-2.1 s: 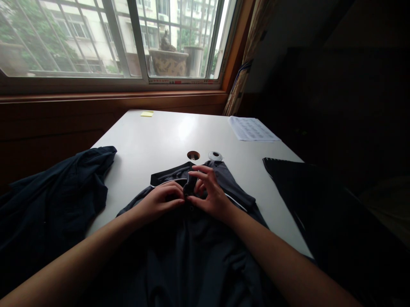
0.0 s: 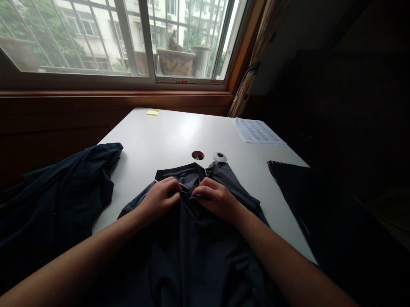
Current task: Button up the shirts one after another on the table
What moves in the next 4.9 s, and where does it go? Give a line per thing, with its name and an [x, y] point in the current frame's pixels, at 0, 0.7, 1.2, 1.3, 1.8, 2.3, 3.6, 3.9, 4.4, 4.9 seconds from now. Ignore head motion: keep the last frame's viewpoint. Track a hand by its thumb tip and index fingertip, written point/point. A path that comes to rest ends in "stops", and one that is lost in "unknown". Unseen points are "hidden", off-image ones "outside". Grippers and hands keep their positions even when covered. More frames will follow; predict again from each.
left hand: [180, 193]/[181, 196] [179, 194]/[182, 197] [179, 194]/[182, 197] [180, 194]/[182, 197] [179, 193]/[181, 196] [179, 191]/[182, 194] [188, 196]/[188, 201] [187, 195]/[188, 200] [183, 190]/[184, 194] [185, 192]/[186, 196]
right hand: [196, 198]/[193, 196] [199, 194]/[194, 198] [195, 199]/[195, 198] [195, 198]/[195, 199] [200, 195]/[193, 198] [203, 191]/[195, 193] [203, 196]/[192, 198] [203, 196]/[193, 198] [204, 197]/[194, 199] [206, 191]/[197, 191]

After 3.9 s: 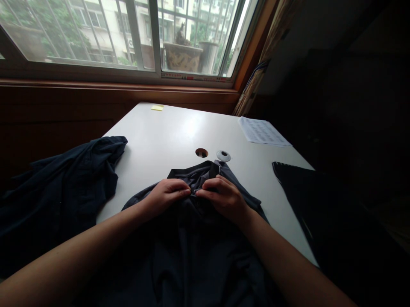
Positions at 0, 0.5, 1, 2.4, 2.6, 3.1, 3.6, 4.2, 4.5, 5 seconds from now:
right hand: [207, 193]/[197, 194] [208, 194]/[197, 195] [210, 189]/[201, 188] [210, 190]/[205, 187] [209, 190]/[206, 189] [211, 189]/[211, 192] [213, 187]/[214, 192] [213, 186]/[217, 193] [212, 185]/[216, 192] [212, 185]/[212, 189]

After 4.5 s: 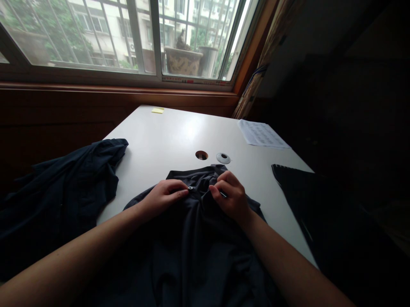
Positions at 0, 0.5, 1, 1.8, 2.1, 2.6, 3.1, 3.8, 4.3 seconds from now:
left hand: [190, 192]/[189, 196] [190, 192]/[190, 196] [189, 191]/[190, 195] [188, 189]/[188, 193] [189, 191]/[189, 196] [190, 191]/[189, 196] [189, 191]/[189, 195] [188, 190]/[190, 186] [192, 203]/[193, 202]
right hand: [213, 188]/[216, 195] [212, 187]/[213, 191] [208, 185]/[206, 179] [203, 202]/[196, 199] [200, 207]/[197, 204] [200, 204]/[198, 203] [201, 203]/[197, 202] [203, 200]/[201, 198] [199, 205]/[197, 203]

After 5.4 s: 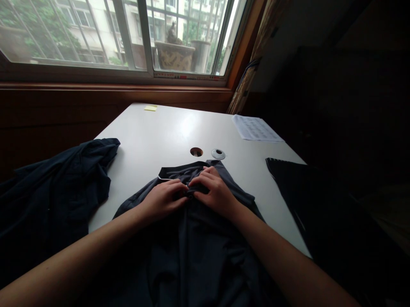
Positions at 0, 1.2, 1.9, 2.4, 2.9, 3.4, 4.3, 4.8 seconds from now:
right hand: [194, 191]/[190, 188] [193, 201]/[190, 197] [194, 200]/[192, 198] [197, 198]/[194, 197] [202, 199]/[195, 202] [204, 197]/[196, 201] [194, 200]/[192, 197] [195, 200]/[192, 196]

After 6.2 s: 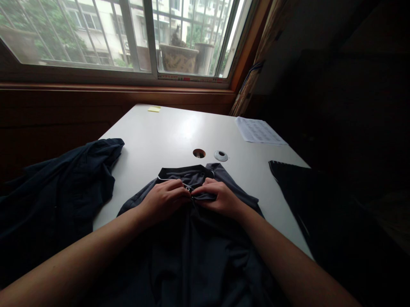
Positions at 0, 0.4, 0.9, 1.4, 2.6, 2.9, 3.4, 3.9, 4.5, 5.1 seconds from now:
left hand: [189, 198]/[189, 196] [189, 200]/[190, 197] [188, 196]/[187, 195] [188, 196]/[189, 195] [187, 194]/[188, 194] [187, 195]/[188, 195] [188, 198]/[189, 196] [188, 202]/[191, 200] [177, 187]/[181, 185] [170, 169]/[168, 175]
right hand: [197, 203]/[192, 194] [199, 205]/[195, 199] [201, 200]/[201, 196] [202, 195]/[198, 193] [213, 177]/[211, 181] [225, 168]/[220, 173] [237, 163]/[223, 167] [219, 174]/[214, 168] [201, 189]/[195, 178] [199, 194]/[195, 170]

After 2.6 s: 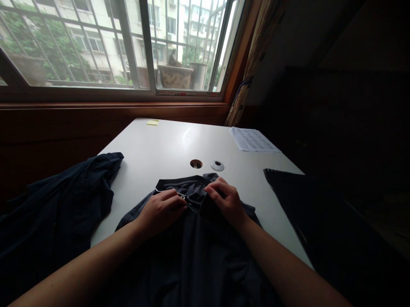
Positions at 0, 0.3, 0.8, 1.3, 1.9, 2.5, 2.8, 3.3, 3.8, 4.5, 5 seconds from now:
left hand: [184, 206]/[185, 206] [185, 207]/[185, 206] [185, 209]/[186, 208] [186, 214]/[188, 212] [175, 199]/[179, 197] [167, 181]/[166, 187] [166, 179]/[163, 182] [166, 179]/[164, 179] [174, 195]/[181, 190] [180, 199]/[184, 193] [180, 199]/[185, 195]
right hand: [208, 188]/[207, 192] [220, 179]/[215, 184] [231, 174]/[219, 177] [214, 185]/[209, 179] [198, 200]/[192, 189] [196, 205]/[192, 182] [193, 214]/[189, 185] [206, 188]/[202, 186] [199, 196]/[196, 184] [195, 202]/[190, 185] [195, 202]/[189, 187]

